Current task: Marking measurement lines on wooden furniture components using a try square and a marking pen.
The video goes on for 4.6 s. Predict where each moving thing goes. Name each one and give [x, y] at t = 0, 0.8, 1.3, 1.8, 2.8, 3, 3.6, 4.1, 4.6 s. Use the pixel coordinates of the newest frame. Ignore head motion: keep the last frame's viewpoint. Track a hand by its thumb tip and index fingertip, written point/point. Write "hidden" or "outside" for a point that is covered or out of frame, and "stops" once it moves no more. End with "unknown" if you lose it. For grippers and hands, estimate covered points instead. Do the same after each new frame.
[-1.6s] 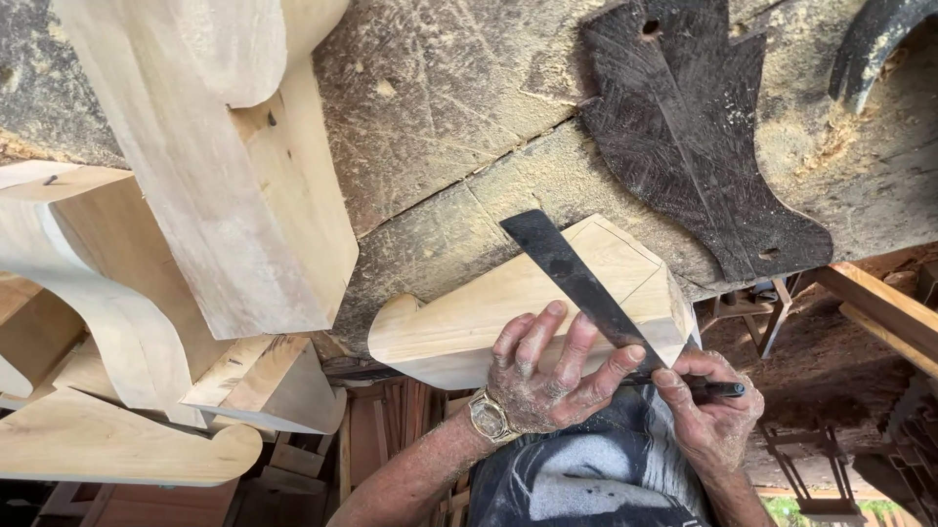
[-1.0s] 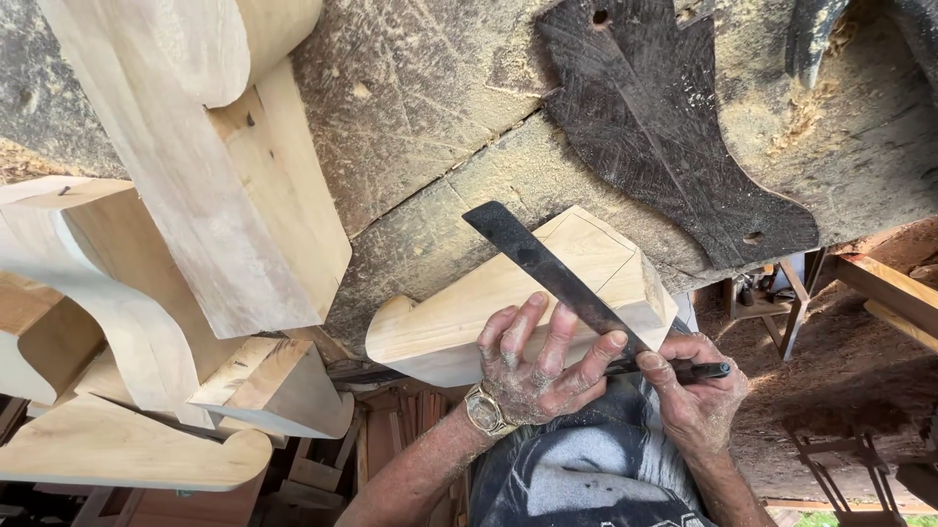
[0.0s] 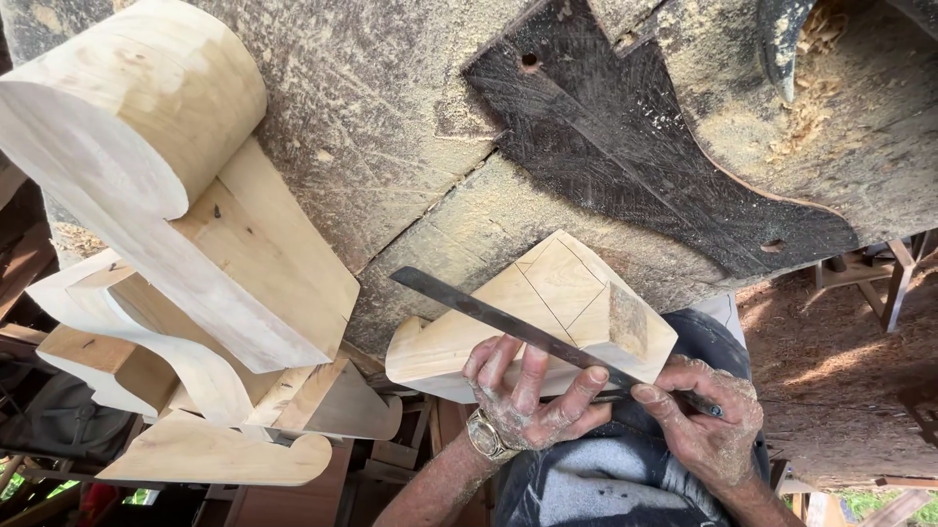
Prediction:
metal try square with black handle: [528, 334] [522, 346] [532, 351] [540, 340] [542, 342] [539, 343] [541, 340] [545, 346] [539, 347]
black and silver marking pen: [698, 403] outside [670, 520] [659, 498] [695, 496] [692, 496] [740, 509] [699, 494] [737, 514]
pale wooden leg with scroll end: [528, 322] [522, 389] [496, 420] [474, 415] [491, 411] [491, 411] [491, 408] [495, 410] [499, 410]
left hand: [616, 416]/[600, 368] [611, 434]/[587, 400] [587, 423]/[589, 419] [587, 427]/[590, 419] [584, 425]/[599, 419] [581, 421]/[597, 417] stops
right hand: [639, 388]/[655, 380] outside/[795, 492] [629, 481]/[630, 481] [618, 455]/[616, 449] [657, 463]/[655, 450] [646, 460]/[647, 449] [683, 475]/[679, 454] [657, 463]/[655, 450] [687, 480]/[683, 463]

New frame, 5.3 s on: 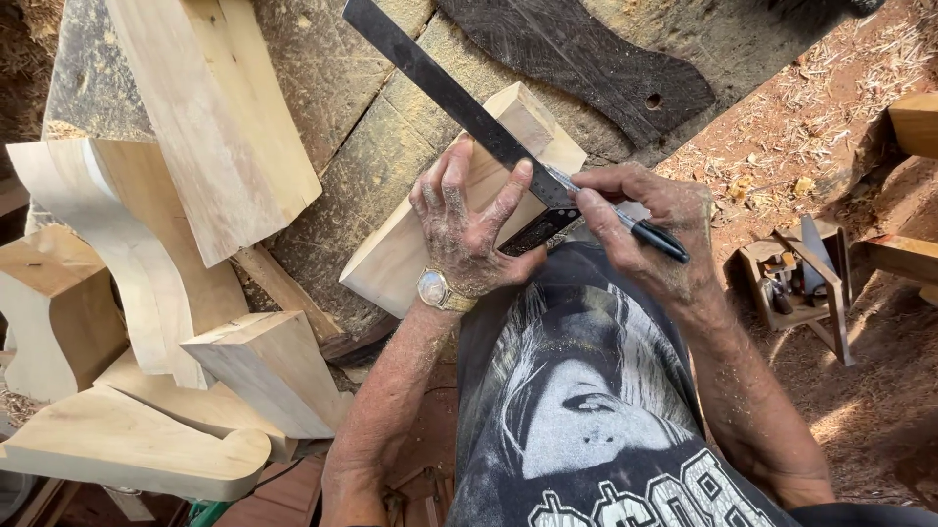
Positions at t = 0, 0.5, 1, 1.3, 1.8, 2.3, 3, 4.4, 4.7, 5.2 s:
metal try square with black handle: [481, 124] [479, 122] [478, 123] [688, 123] [890, 200] outside outside outside outside outside
black and silver marking pen: [627, 221] [657, 226] [635, 213] [750, 220] [908, 248] outside outside [906, 91] [901, 90] [916, 89]
pale wooden leg with scroll end: [457, 202] [459, 198] [459, 198] [477, 195] [475, 190] [460, 179] [447, 177] [447, 180] [444, 178] [448, 171]
left hand: [540, 238]/[529, 163] [543, 238]/[528, 161] [548, 237]/[524, 159] [537, 260]/[461, 178] [491, 242]/[441, 183] [471, 241]/[439, 156] [467, 246]/[415, 147] [462, 248]/[414, 142] [461, 249]/[413, 144] [467, 240]/[414, 138]
right hand: [588, 198]/[583, 179] [607, 208]/[602, 190] [611, 194]/[604, 198] [703, 202]/[704, 216] outside/[928, 245] outside/[930, 119] [925, 31]/outside [865, 74]/[874, 82] [856, 76]/[871, 80] [878, 71]/[896, 77]

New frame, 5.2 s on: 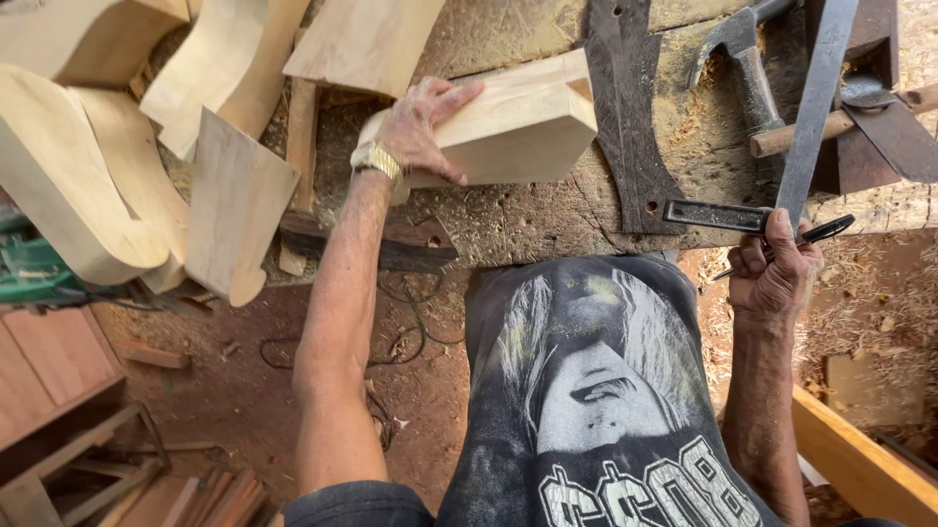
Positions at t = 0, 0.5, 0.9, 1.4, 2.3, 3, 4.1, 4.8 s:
metal try square with black handle: [811, 120] [794, 114] [814, 116] [755, 150] [556, 59] [570, 45] [572, 54] [562, 43]
black and silver marking pen: [799, 240] [790, 230] [798, 234] [761, 260] [626, 116] [639, 122] [634, 111] [637, 103]
pale wooden leg with scroll end: [484, 124] [485, 106] [486, 94] [537, 128] [560, 95] [563, 109] [573, 114] [560, 104]
left hand: [459, 190]/[478, 84] [472, 163]/[447, 91] [448, 127]/[451, 70] [507, 151]/[507, 98] [592, 171]/[573, 62] [613, 142]/[592, 55] [607, 139]/[592, 58] [600, 138]/[582, 56]
right hand: [781, 214]/[791, 229] [765, 206]/[773, 223] [771, 212]/[773, 226] [721, 236]/[720, 245] [591, 118]/[594, 133] [612, 103]/[607, 114] [599, 100]/[602, 115] [599, 97]/[604, 115]

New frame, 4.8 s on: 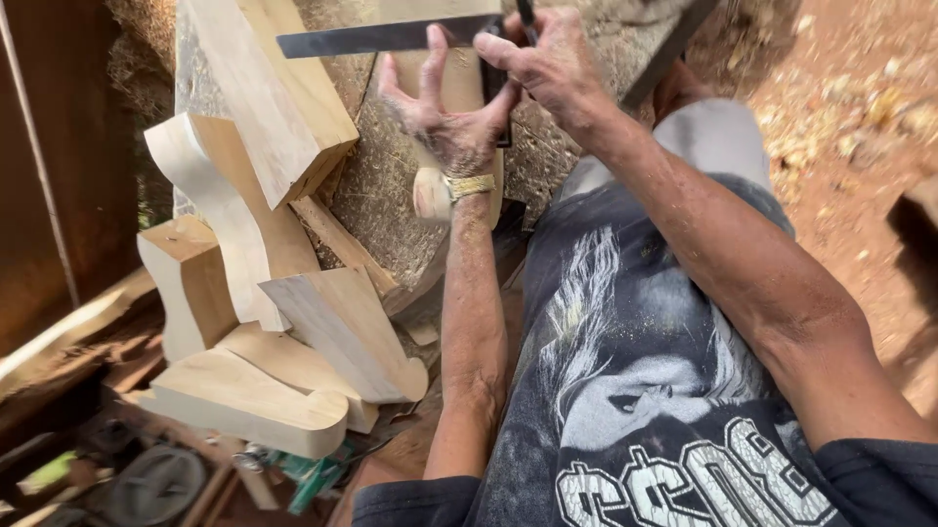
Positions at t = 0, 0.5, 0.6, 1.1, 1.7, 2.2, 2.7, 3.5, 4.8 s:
metal try square with black handle: [410, 35] [458, 38] [459, 29] [463, 9] [472, 23] [467, 24] [465, 26] [454, 29] hidden
black and silver marking pen: [526, 18] [558, 0] [501, 27] [455, 27] [477, 11] [540, 14] [539, 32] [593, 23] hidden
pale wooden leg with scroll end: [454, 88] [447, 111] [438, 109] [437, 109] [427, 109] [434, 101] [432, 102] [427, 105] [492, 90]
left hand: [519, 79]/[434, 32] [523, 111]/[451, 52] [525, 119]/[454, 52] [537, 123]/[458, 51] [525, 117]/[445, 54] [529, 121]/[454, 54] [526, 120]/[450, 55] [519, 118]/[441, 59] [519, 161]/[442, 115]
right hand: [484, 48]/[506, 55] outside/[497, 1] outside/[472, 9] [421, 35]/[417, 30] [432, 28]/[439, 22] [496, 16]/[494, 18] [493, 38]/[490, 32] [538, 44]/[566, 41] outside

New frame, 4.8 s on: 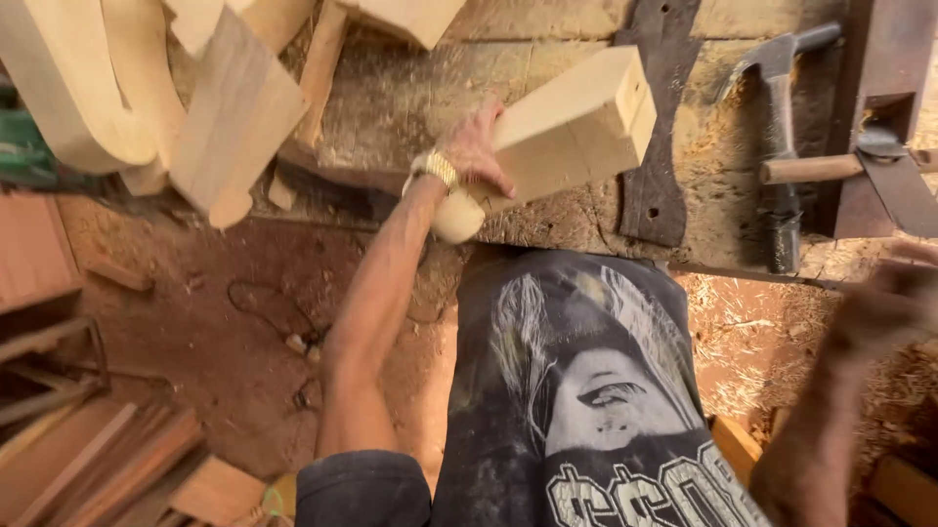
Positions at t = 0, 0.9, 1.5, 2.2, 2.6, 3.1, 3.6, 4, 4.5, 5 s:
black and silver marking pen: hidden [738, 228] [615, 166] [622, 167] [636, 175] [652, 185] [694, 221] [646, 241] [641, 204] [642, 201]
pale wooden leg with scroll end: [545, 139] [506, 158] [508, 122] stops
wide dark curved template: [660, 117] [717, 137] [560, 87] [537, 169] [484, 134] [568, 46] [543, 85] stops
narrow black and brown template: [352, 190] [352, 190] [352, 190] [352, 190] [352, 190] [352, 190] [371, 204] [369, 256] [517, 216] [526, 181]
left hand: [514, 194]/[500, 114] [461, 171]/[493, 123] [591, 120]/outside [485, 186]/[529, 124] [454, 161]/[434, 81] [533, 54]/[527, 7] [369, 226]/[384, 170] [357, 277]/[371, 222] [480, 245]/[518, 223] [443, 211]/[433, 157]
right hand: [729, 237]/[738, 241] [678, 256]/[743, 217] [574, 209]/[608, 152] [596, 211]/[624, 139] [748, 212]/[766, 202] [625, 189]/[663, 167] [675, 209]/[708, 181] [615, 221]/[643, 191] [597, 209]/[604, 195] [603, 200]/[645, 188]

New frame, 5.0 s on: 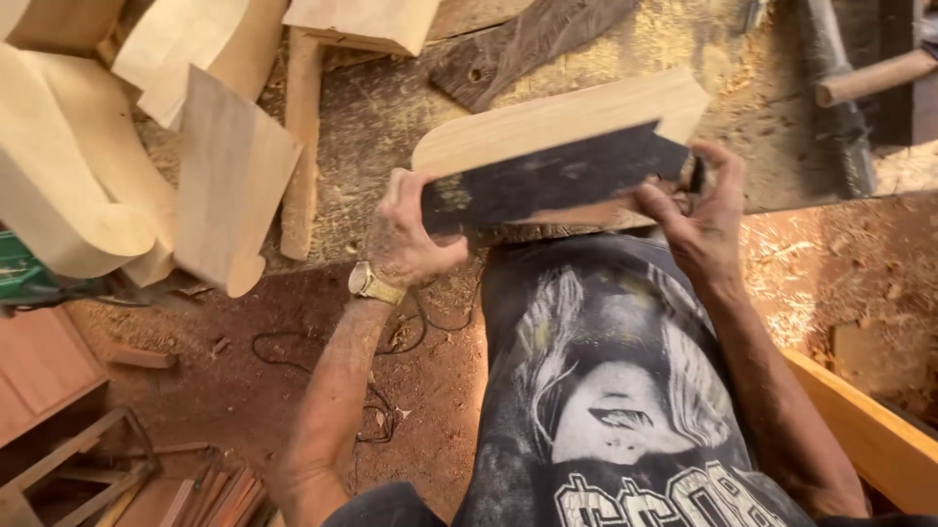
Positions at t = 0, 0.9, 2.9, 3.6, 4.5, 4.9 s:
metal try square with black handle: hidden hidden hidden [681, 188] [678, 208] [674, 205]
black and silver marking pen: [695, 176] hidden hidden [688, 272] [702, 264] [704, 263]
narrow black and brown template: [554, 181] [534, 142] [390, 178] [432, 192] stops
left hand: [464, 233]/[438, 175] [456, 206]/[401, 137] [400, 246]/[370, 213] [703, 118]/[674, 98] [693, 109]/[642, 119] [667, 111]/[629, 110]
right hand: [648, 184]/[692, 158] [576, 208]/[625, 89] [894, 346]/[890, 346] [674, 253]/[663, 251] [686, 246]/[676, 238] [688, 246]/[680, 237]

